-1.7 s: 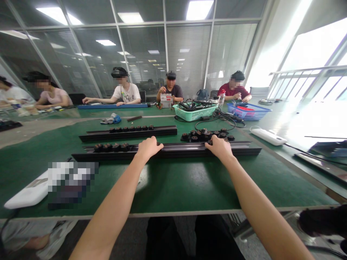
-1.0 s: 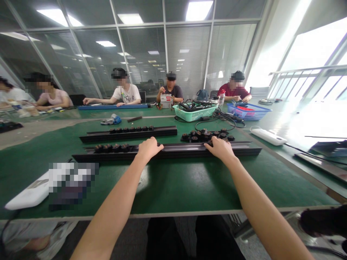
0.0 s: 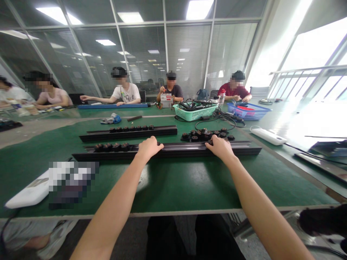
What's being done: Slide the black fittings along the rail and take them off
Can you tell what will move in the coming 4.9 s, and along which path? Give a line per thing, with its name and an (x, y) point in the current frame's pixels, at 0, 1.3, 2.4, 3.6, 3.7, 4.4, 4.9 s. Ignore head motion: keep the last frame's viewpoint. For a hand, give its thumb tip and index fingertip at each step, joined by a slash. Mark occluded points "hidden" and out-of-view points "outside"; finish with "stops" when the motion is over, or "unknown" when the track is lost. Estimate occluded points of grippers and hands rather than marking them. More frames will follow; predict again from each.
black rail fitting: (211, 143) (214, 142) (215, 143) (216, 143) (216, 143) (217, 143) (219, 143)

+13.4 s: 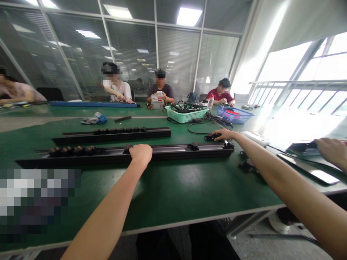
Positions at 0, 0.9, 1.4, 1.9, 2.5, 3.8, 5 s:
black rail fitting: (213, 136) (229, 134) hidden hidden hidden hidden hidden
right hand: (212, 140)/(212, 135) (233, 129)/(229, 129) unknown

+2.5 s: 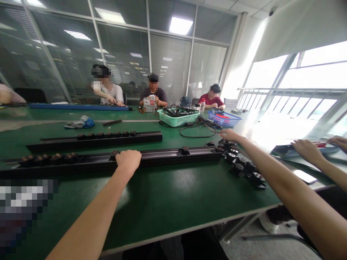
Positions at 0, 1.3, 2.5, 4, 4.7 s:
black rail fitting: (185, 151) (185, 150) (187, 147) (190, 148) (193, 148)
left hand: (136, 154)/(134, 158) (134, 157)/(135, 159) (138, 154)/(140, 158) (121, 154)/(119, 153) (121, 154)/(120, 153)
right hand: (218, 136)/(217, 136) (182, 150)/(180, 149) (184, 148)/(184, 144) (185, 147)/(188, 147) (186, 147)/(194, 149)

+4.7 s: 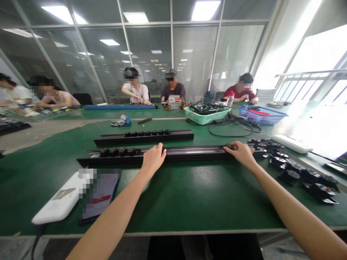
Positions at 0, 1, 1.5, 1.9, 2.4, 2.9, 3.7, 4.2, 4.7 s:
black rail fitting: (230, 147) (230, 147) (232, 146) (231, 146) (233, 146) (234, 146) (238, 146) (240, 146) (244, 145)
right hand: (224, 145)/(231, 148) (225, 147)/(229, 148) (226, 147)/(232, 149) (226, 146)/(233, 146) (228, 146)/(233, 147) (229, 146)/(233, 147) (232, 145)/(238, 146) (235, 146)/(240, 146) (237, 146)/(243, 146)

